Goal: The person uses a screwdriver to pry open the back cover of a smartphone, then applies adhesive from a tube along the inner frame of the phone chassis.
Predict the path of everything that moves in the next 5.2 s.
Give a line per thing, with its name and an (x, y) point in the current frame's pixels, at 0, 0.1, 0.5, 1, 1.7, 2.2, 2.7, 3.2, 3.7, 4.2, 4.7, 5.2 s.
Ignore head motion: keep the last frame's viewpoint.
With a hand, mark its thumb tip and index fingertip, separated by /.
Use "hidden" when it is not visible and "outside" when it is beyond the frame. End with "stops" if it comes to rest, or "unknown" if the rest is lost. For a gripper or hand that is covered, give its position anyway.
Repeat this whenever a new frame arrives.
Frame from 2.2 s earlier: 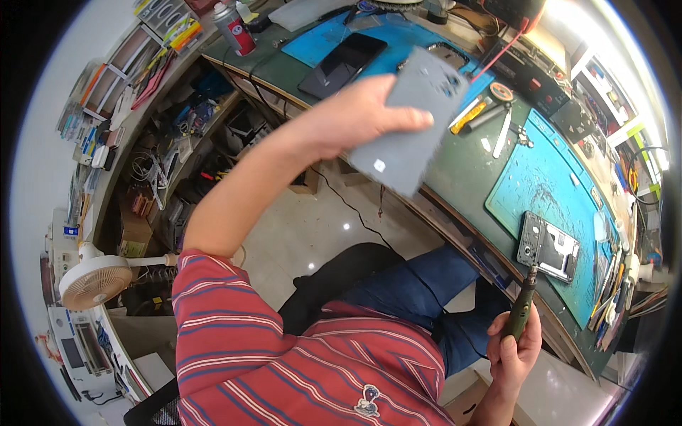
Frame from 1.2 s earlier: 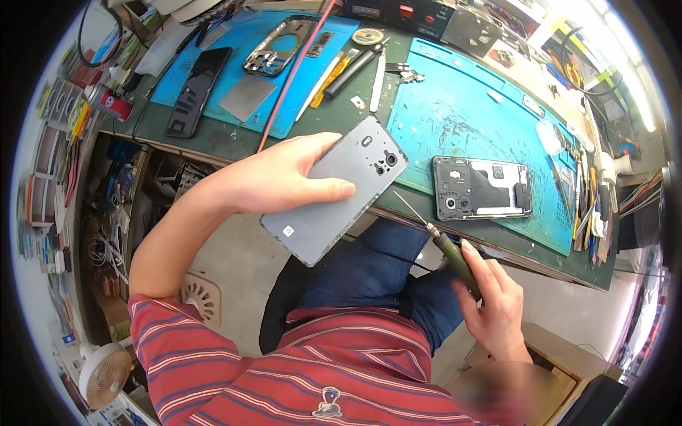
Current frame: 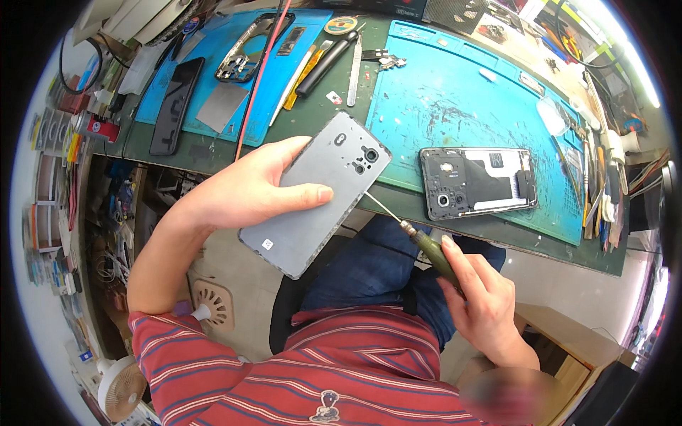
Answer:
green electric rotary screwdriver: (430, 249) (426, 250) (421, 255) (412, 256) (402, 251) (399, 258) (412, 258) (408, 257) (408, 259) (403, 261) (398, 261) (395, 261)
right hand: (443, 284)/(441, 241) (442, 284)/(438, 242) (438, 289)/(432, 247) (422, 292)/(421, 249) (413, 282)/(411, 245) (414, 286)/(409, 253) (425, 285)/(422, 251) (425, 285)/(418, 254) (425, 284)/(417, 256) (422, 286)/(413, 259) (414, 288)/(407, 258) (409, 287)/(403, 258)

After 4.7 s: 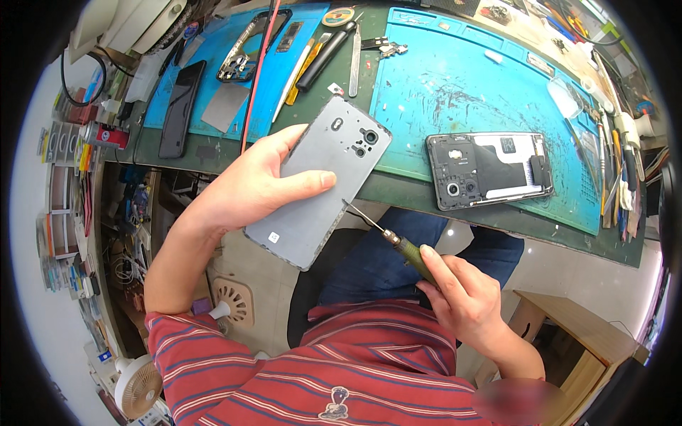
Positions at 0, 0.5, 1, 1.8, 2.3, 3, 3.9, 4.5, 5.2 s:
gray phone back cover: (319, 182) (318, 179) (319, 177) (320, 178) (321, 178) (321, 143) stops
green electric rotary screwdriver: (411, 253) (408, 254) (406, 256) (400, 265) (404, 266) (466, 290) (406, 276) (345, 333) (471, 270)
left hand: (337, 180)/(335, 142) (337, 173)/(335, 137) (336, 173)/(336, 135) (339, 173)/(337, 138) (344, 171)/(343, 136) (336, 143)/(330, 103) (368, 210)/(397, 221) (152, 246)/(165, 253) (236, 233)/(236, 222)
right hand: (428, 282)/(420, 251) (423, 280)/(416, 251) (421, 283)/(413, 253) (421, 287)/(408, 261) (418, 290)/(409, 260) (458, 322)/(445, 268) (406, 311)/(397, 269) (346, 359)/(340, 311) (459, 303)/(472, 257)

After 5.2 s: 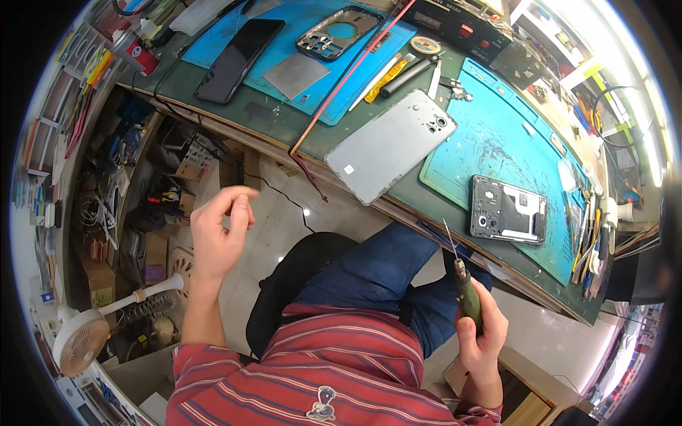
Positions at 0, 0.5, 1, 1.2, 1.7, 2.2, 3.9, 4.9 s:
gray phone back cover: (391, 146) (387, 156) (394, 161) (394, 162) (393, 163) (395, 162) hidden (397, 161)
green electric rotary screwdriver: (467, 293) (465, 259) (454, 261) (452, 262) (464, 265) (460, 264) (457, 264) (478, 256)
left hand: (248, 206)/(253, 195) (335, 195)/(360, 181) (347, 205)/(362, 200) stops
right hand: (453, 319)/(467, 282) (459, 295)/(473, 251) (462, 294)/(463, 257) (461, 297)/(463, 258) (454, 304)/(474, 255) (462, 302)/(471, 256) (461, 299)/(467, 257) (479, 310)/(473, 240)

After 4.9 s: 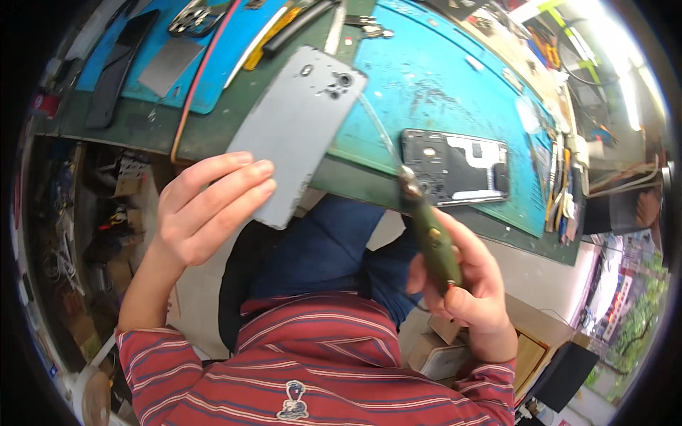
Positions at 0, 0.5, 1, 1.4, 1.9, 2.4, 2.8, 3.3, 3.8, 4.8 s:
green electric rotary screwdriver: (429, 231) (389, 226) (405, 233) (402, 228) (400, 230) (394, 241) (390, 242) (397, 234) (399, 233) (388, 245)
left hand: (250, 192)/(263, 180) (252, 189)/(267, 176) (254, 184)/(269, 171) stops
right hand: (439, 300)/(421, 209) (425, 282)/(383, 210) (413, 291)/(409, 215) (433, 265)/(417, 223) (433, 266)/(411, 224) (428, 270)/(409, 232) (427, 273)/(404, 235) (432, 273)/(409, 232) (430, 275)/(408, 233) (425, 282)/(399, 240)

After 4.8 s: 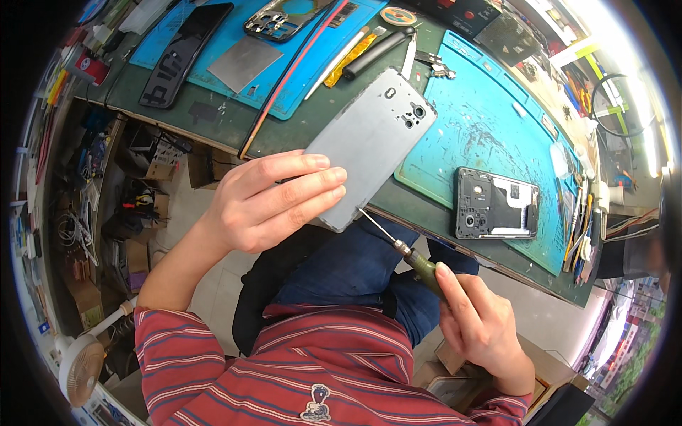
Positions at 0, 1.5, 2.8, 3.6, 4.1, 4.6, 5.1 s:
green electric rotary screwdriver: (424, 267) (416, 268) (417, 259) (417, 260) (420, 260) (430, 254) (433, 253)
right hand: (451, 305)/(437, 264) (427, 301)/(426, 264) (408, 295)/(427, 246) (418, 296)/(433, 243) (422, 298)/(437, 245) (439, 294)/(447, 237) (445, 291)/(450, 235)

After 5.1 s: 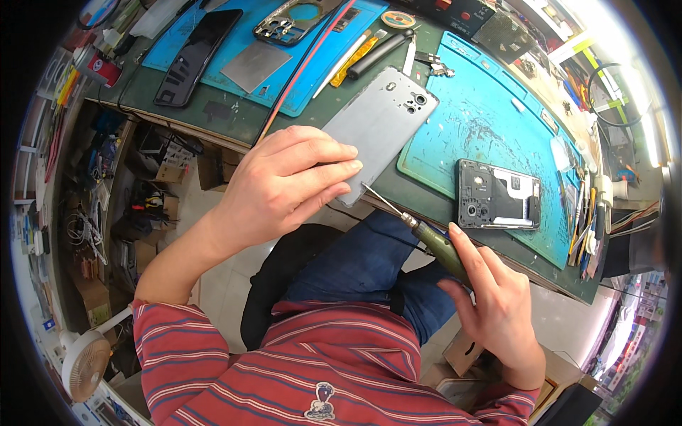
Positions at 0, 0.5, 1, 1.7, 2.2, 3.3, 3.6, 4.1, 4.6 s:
gray phone back cover: (375, 135) (375, 135) (376, 134) (378, 128) (378, 128) (379, 115) (391, 252) (391, 250) (310, 136)
green electric rotary screwdriver: (437, 244) (431, 248) (431, 249) (415, 303) (396, 336) (464, 309) (538, 260) (460, 184) (435, 236)
left hand: (337, 188)/(355, 166) (338, 187)/(353, 165) (337, 182)/(352, 162) (334, 265)/(338, 260) (291, 287)/(296, 292) (351, 153)/(336, 64) (317, 262)/(339, 178) (257, 134)/(304, 100) (330, 109)/(354, 85)
right hand: (450, 283)/(453, 225) (442, 286)/(445, 230) (441, 285)/(447, 231) (429, 328)/(426, 284) (420, 360)/(415, 317) (456, 335)/(479, 295) (483, 296)/(525, 259) (431, 221)/(456, 192) (403, 267)/(435, 221)

